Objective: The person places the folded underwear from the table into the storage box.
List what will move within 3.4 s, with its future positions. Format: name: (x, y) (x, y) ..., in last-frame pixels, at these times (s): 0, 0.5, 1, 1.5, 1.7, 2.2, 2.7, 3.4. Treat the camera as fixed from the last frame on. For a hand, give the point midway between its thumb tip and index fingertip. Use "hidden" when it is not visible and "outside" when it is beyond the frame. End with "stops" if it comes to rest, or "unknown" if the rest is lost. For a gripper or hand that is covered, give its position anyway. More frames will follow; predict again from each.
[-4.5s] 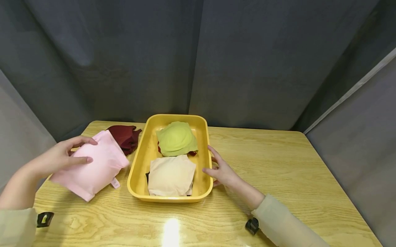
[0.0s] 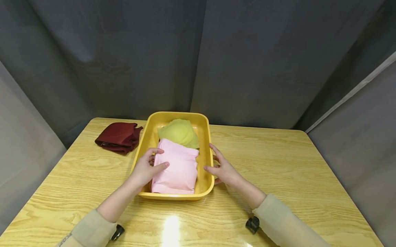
left hand: (173, 157) (173, 158) (172, 156) (169, 151) (167, 148) (155, 138) (146, 131) (127, 123)

